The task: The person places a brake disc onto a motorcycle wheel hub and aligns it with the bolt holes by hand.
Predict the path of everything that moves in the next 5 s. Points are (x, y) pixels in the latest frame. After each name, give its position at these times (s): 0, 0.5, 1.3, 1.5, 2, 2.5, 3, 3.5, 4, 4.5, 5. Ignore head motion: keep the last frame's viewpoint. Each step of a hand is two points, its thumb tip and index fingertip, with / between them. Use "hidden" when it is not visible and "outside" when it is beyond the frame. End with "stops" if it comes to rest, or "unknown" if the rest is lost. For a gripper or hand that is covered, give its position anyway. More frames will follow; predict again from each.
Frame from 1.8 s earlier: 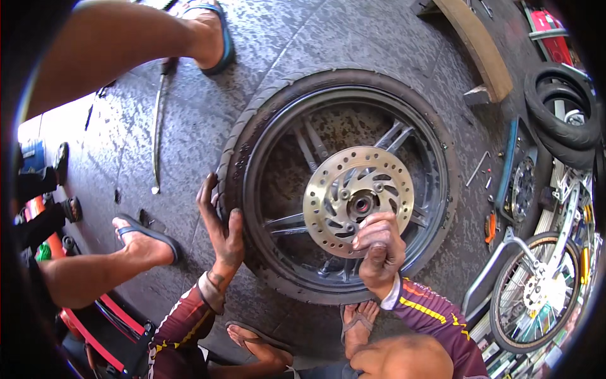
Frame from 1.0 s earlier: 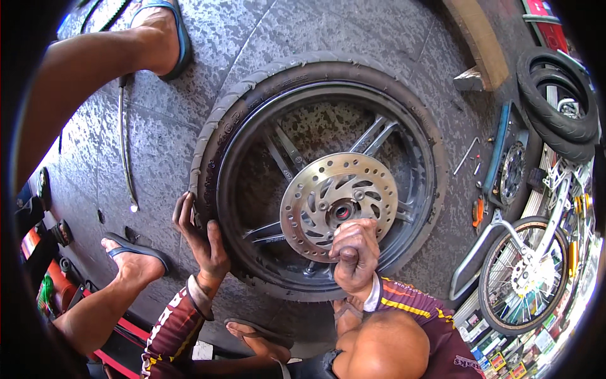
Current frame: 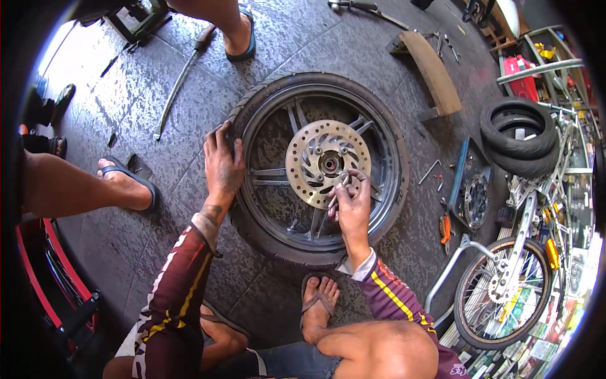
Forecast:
metal hex key wrench: (339, 189) (346, 194) (354, 152) (353, 149) (353, 165) (357, 161) (362, 157) (325, 174) (360, 153) (359, 150) (359, 147)
right hand: (338, 187)/(347, 174) (341, 190)/(352, 178) (358, 157)/(359, 148) (359, 153)/(356, 144) (352, 178)/(355, 157) (317, 151)/(318, 144) (376, 169)/(383, 161) (324, 175)/(318, 162) (372, 162)/(381, 150) (324, 148)/(326, 135) (367, 151)/(376, 143)

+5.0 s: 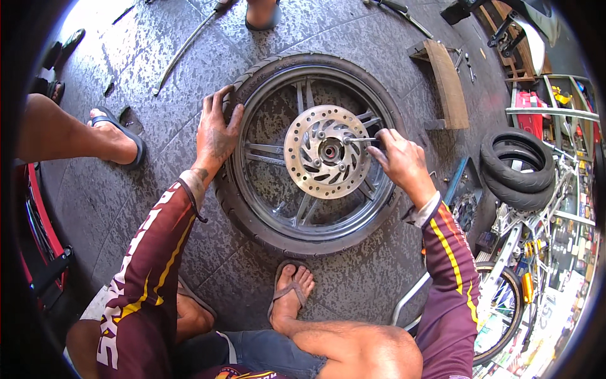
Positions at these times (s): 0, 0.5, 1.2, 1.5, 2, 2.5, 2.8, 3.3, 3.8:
metal hex key wrench: (362, 140) (353, 142) (352, 143) (355, 144) (354, 142) (344, 139) (336, 171) (347, 180) (350, 185)
motorcycle wheel with tire and brake disc: (321, 153) (319, 154) (319, 153) (322, 156) (315, 160) (316, 150) (334, 163) (340, 165) (341, 164)
left hand: (239, 105)/(228, 87) (239, 106)/(229, 87) (240, 243)/(275, 206) (241, 242)/(269, 206) (240, 240)/(268, 203) (241, 241)/(265, 202) (280, 255)/(299, 224) (296, 262)/(311, 229) (296, 260)/(312, 228)
right hand: (369, 146)/(380, 140) (354, 143)/(367, 145) (354, 143)/(361, 143) (357, 143)/(363, 143) (357, 144)/(359, 141) (341, 147)/(344, 140) (339, 174)/(343, 167) (351, 183)/(355, 176) (346, 190)/(351, 183)

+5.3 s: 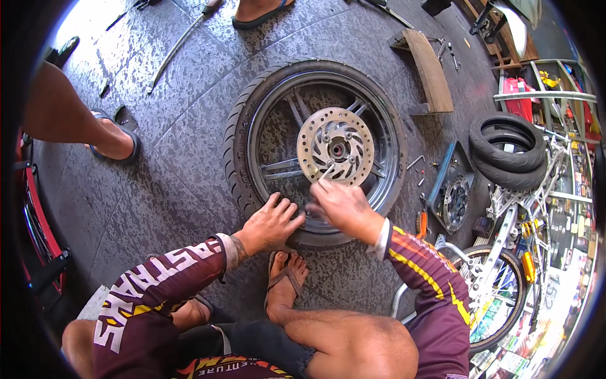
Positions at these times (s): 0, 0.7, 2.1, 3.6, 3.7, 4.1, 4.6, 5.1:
metal hex key wrench: (326, 173) (342, 154) (332, 147) (336, 160) (334, 161) (330, 162) (334, 159) (331, 167)
left hand: (291, 232)/(301, 214) (292, 227)/(301, 213) (289, 237)/(300, 213) (291, 252)/(300, 211) (290, 252)/(300, 212) (286, 252)/(297, 213) (286, 251)/(298, 211) (283, 256)/(297, 218)
right hand: (314, 206)/(322, 192) (342, 141)/(349, 133) (325, 131)/(328, 124) (332, 164)/(342, 152) (332, 165)/(342, 153) (329, 164)/(341, 156) (334, 163)/(345, 155) (330, 170)/(341, 162)

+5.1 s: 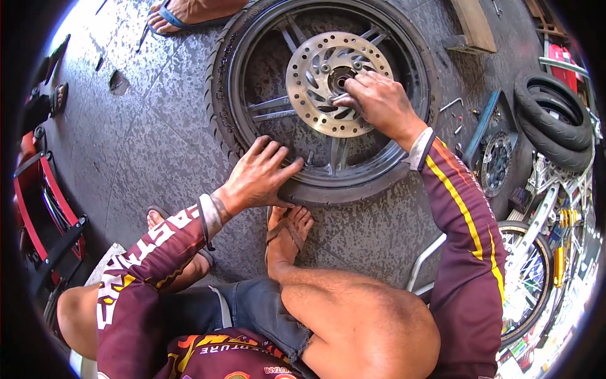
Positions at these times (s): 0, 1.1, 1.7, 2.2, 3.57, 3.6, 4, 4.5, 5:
metal hex key wrench: (340, 98) (341, 103) (334, 67) (336, 76) (335, 68) (334, 67) hidden hidden hidden
left hand: (285, 204)/(300, 160) (289, 206)/(303, 163) (289, 207)/(305, 164) (289, 205)/(301, 164) (323, 78)/(333, 73) (323, 78)/(332, 74) (322, 87)/(329, 77) (305, 90)/(312, 73) (295, 90)/(303, 78)
right hand: (338, 101)/(354, 91) (343, 110)/(346, 98) (344, 73)/(346, 64) (336, 79)/(342, 74) (327, 93)/(334, 82) (327, 94)/(334, 82) (318, 70)/(313, 43) (292, 99)/(284, 66) (285, 87)/(281, 62)

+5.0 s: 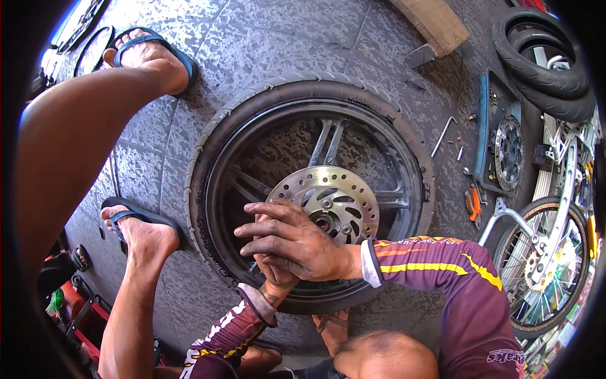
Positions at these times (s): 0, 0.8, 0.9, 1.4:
left hand: (276, 242)/(278, 216) (266, 230)/(274, 205) (265, 228)/(276, 200) (288, 223)/(290, 198)
right hand: (265, 265)/(247, 253) (269, 233)/(258, 207) (284, 227)/(287, 197) (293, 209)/(304, 192)

